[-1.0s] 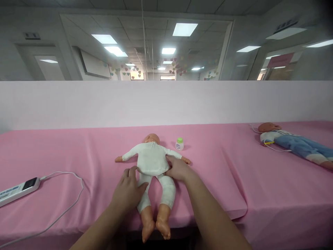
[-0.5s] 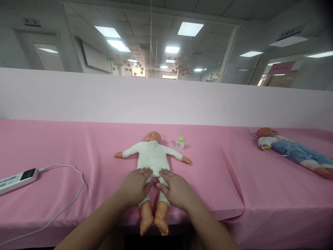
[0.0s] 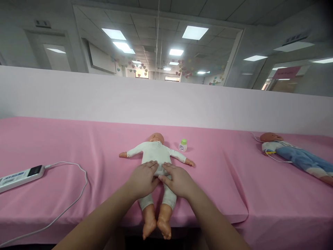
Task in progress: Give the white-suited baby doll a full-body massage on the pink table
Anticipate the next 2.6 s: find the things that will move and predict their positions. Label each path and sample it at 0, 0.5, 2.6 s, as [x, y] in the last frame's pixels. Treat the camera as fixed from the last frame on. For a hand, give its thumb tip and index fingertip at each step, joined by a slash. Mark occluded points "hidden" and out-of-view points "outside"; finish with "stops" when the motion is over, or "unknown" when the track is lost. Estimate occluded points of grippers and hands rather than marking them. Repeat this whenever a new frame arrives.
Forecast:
right hand: [160, 178]/[161, 165] [157, 178]/[160, 165] [162, 154]/[157, 149]

